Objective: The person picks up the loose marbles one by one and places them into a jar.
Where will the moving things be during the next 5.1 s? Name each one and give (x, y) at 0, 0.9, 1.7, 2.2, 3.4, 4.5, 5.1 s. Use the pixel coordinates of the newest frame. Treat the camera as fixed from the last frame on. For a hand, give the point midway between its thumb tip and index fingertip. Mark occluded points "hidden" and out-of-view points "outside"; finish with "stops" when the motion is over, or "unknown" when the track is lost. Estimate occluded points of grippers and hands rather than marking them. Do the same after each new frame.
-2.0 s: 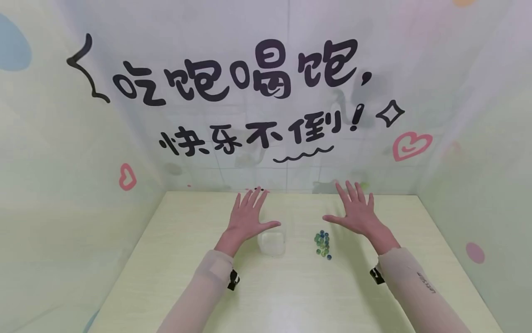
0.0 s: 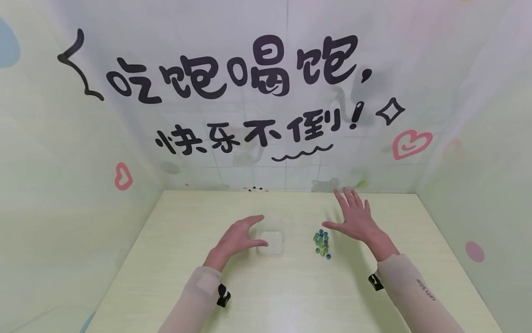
right hand: (323, 206) (324, 210) (322, 224) (322, 232) (322, 250) (321, 257) (322, 258)

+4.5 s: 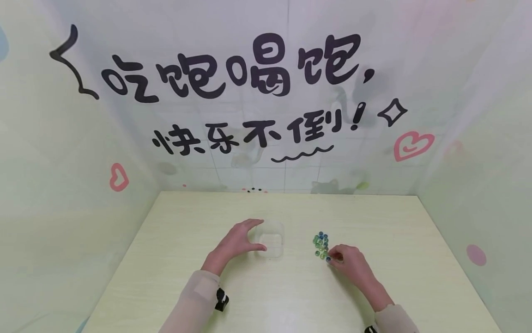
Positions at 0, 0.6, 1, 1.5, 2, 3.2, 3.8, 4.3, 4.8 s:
blue glass marble: (328, 260) (329, 260) (329, 260) (329, 261) (329, 259) (327, 247) (324, 246) (321, 243) (314, 243)
right hand: (321, 260) (322, 261) (321, 262) (321, 262) (321, 259) (319, 250) (316, 248) (314, 245) (306, 243)

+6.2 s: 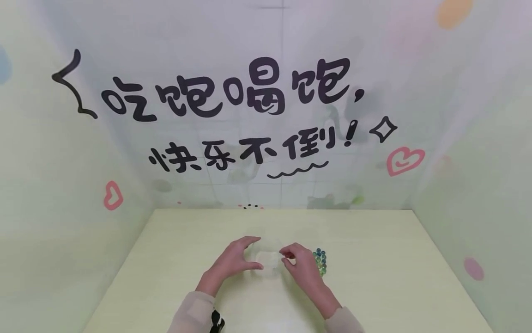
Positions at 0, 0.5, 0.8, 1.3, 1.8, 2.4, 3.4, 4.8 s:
blue glass marble: hidden hidden hidden hidden hidden (323, 254) (322, 253) (284, 248)
right hand: (274, 255) (305, 248) (318, 246) (316, 250) (316, 253) (317, 254) (316, 254) (277, 249)

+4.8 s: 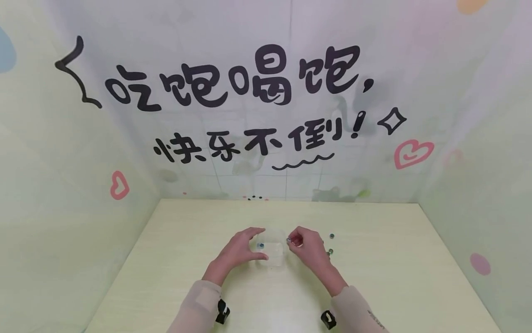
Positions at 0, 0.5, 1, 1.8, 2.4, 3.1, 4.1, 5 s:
blue glass marble: (288, 240) (272, 244) stops
right hand: (281, 241) (277, 237) (297, 233) (322, 224) (325, 227) (325, 233) stops

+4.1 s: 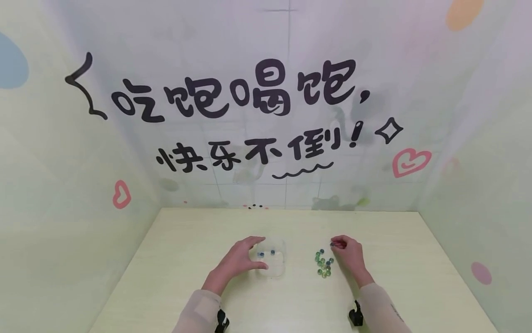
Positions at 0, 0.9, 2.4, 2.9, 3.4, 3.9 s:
blue glass marble: (332, 244) (333, 244) (330, 241) (319, 241) (304, 243) (294, 242)
right hand: (325, 244) (325, 243) (322, 241) (311, 242) (296, 242) (285, 241)

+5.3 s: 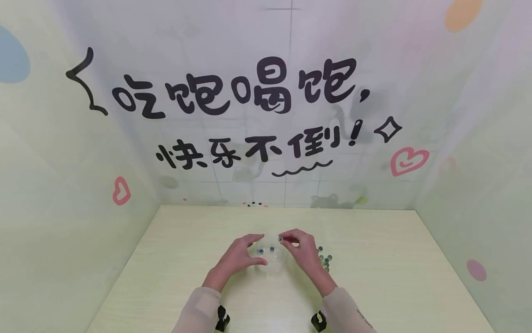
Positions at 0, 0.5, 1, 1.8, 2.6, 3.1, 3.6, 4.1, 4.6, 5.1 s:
blue glass marble: (281, 239) (271, 268) stops
right hand: (273, 238) (272, 237) (277, 236) (293, 239) (306, 244) (319, 246) (324, 251) (326, 256) stops

